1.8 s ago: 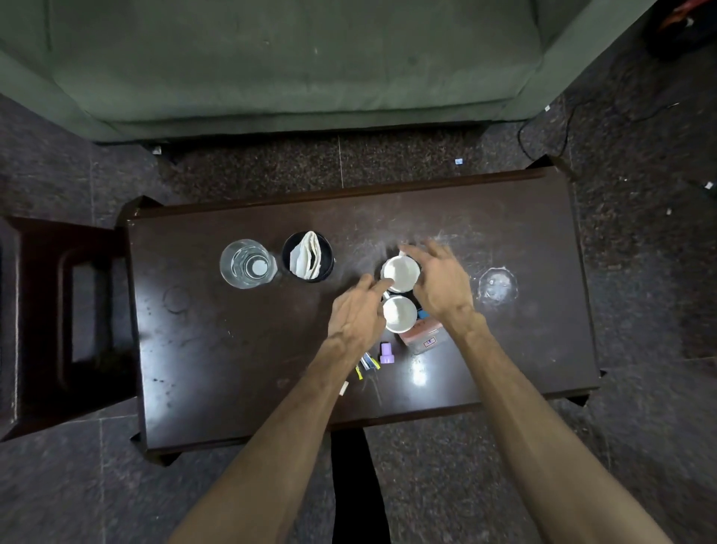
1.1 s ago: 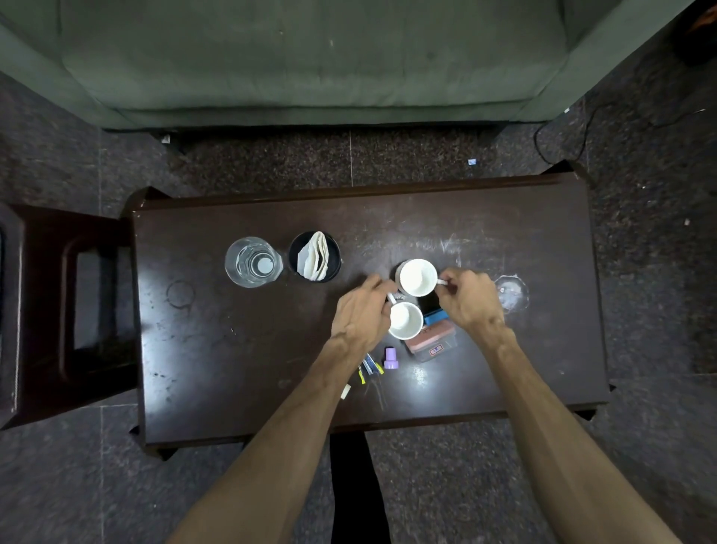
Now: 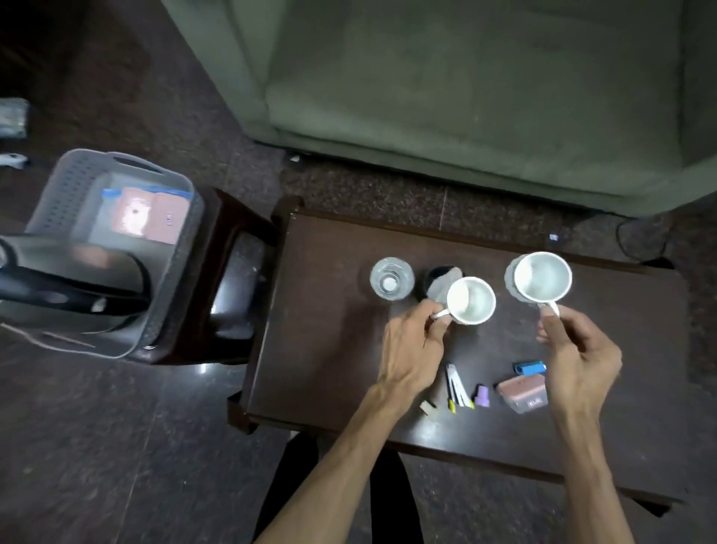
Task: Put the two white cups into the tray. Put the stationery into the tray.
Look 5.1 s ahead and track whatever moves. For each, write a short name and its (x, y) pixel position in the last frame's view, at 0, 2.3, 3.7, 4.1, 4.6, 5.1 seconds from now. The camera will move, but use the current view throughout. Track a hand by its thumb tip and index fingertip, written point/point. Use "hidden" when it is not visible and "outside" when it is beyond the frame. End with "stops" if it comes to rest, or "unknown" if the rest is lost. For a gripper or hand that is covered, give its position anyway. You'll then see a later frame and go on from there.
white cup: (540, 278) (95, 177) stops
white cup: (469, 301) (75, 213) hidden hidden hidden (80, 214)
small pink-lidded box: (523, 393) (523, 393) (523, 393) (526, 390) (539, 394) (435, 347)
left hand: (443, 317)/(440, 322) (95, 203)/(114, 213) (508, 320)/(512, 321) (513, 371)/(513, 372) (528, 382)/(517, 382) (417, 343)/(416, 342)
right hand: (547, 311)/(538, 311) (123, 178)/(121, 172) (552, 346)/(551, 340) (543, 392)/(559, 412) (571, 386)/(555, 399) (449, 354)/(443, 347)

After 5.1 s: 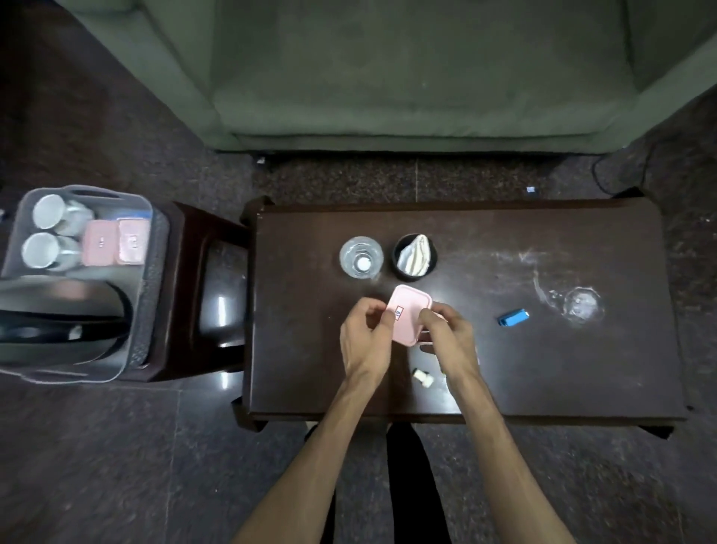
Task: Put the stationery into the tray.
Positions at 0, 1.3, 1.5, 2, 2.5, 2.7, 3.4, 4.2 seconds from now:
small pink-lidded box: (408, 314) (124, 225) (120, 233) stops
small blue stapler: (513, 319) (513, 319) (513, 319) (513, 319) (513, 319) (513, 316) (499, 355) (497, 359)
left hand: (388, 314)/(388, 312) (103, 237)/(109, 232) (103, 236)/(108, 237) (250, 233)/(253, 228) (428, 322)/(431, 320) (448, 340)/(449, 333) (431, 384)/(436, 363) (431, 372)/(448, 350)
right hand: (418, 318)/(415, 313) (223, 269)/(209, 262) (257, 269)/(242, 262) (398, 274)/(388, 270) (528, 323)/(535, 323) (516, 310)/(536, 318) (510, 345)/(493, 344) (482, 343)/(481, 355)

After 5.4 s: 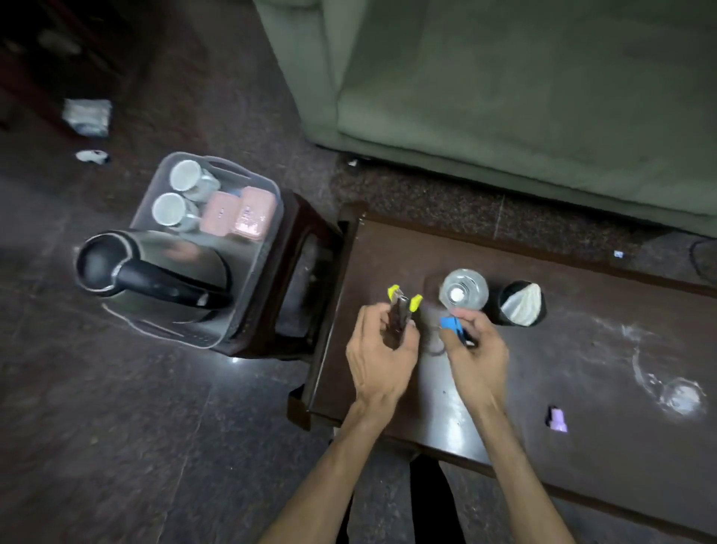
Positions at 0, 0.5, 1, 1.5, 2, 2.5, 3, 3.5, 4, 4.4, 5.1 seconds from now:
white pens with yellow tips: (401, 307) (216, 201) (201, 187) (213, 193) (215, 203) stops
small blue stapler: (454, 328) (283, 205) (226, 176) (228, 200) (227, 204) stops
small purple stamp: (557, 419) (557, 419) (557, 419) (557, 419) (557, 419) (557, 419) (556, 416) (542, 413) (504, 372) (380, 290) (213, 190)
small white stamp with an orange and yellow end: hidden hidden hidden hidden hidden hidden hidden hidden (481, 364) (357, 287) hidden
left hand: (409, 324)/(395, 314) (227, 207)/(215, 213) (203, 190)/(189, 197) (218, 200)/(206, 209) (247, 194)/(247, 200) (459, 271)/(453, 274) (547, 408)/(550, 402) (494, 436)/(508, 422) (482, 374)/(482, 360) (365, 295)/(357, 286) (210, 203)/(195, 201)
right hand: (442, 330)/(446, 318) (265, 209)/(267, 197) (208, 178)/(223, 169) (220, 182)/(224, 187) (303, 199)/(296, 202) (481, 274)/(472, 275) (579, 415)/(582, 410) (549, 420)/(554, 416) (507, 369)/(507, 371) (373, 291)/(378, 287) (216, 196)/(218, 190)

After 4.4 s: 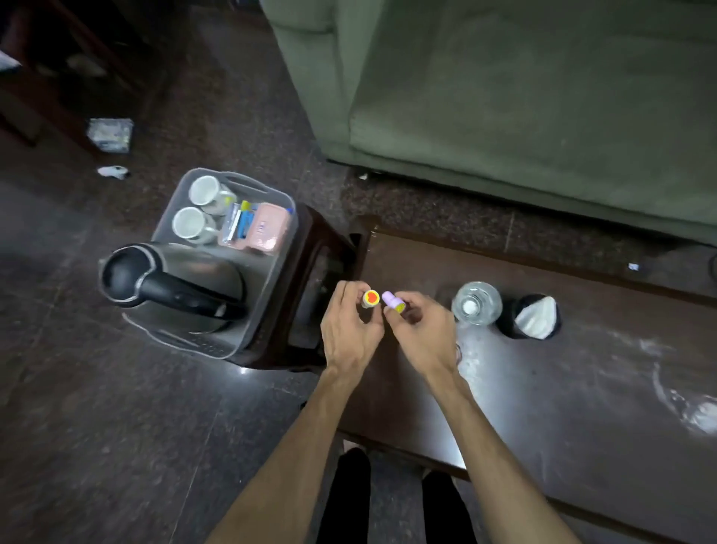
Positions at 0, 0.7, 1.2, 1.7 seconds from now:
small purple stamp: (393, 302) (231, 204) (232, 233) (233, 263)
small white stamp with an orange and yellow end: (370, 298) hidden hidden (203, 243)
left hand: (378, 307)/(370, 298) (227, 217)/(213, 214) (239, 221)/(228, 212) (382, 251)/(384, 249)
right hand: (386, 302)/(391, 299) (233, 210)/(236, 204) (254, 221)/(251, 209) (400, 248)/(396, 246)

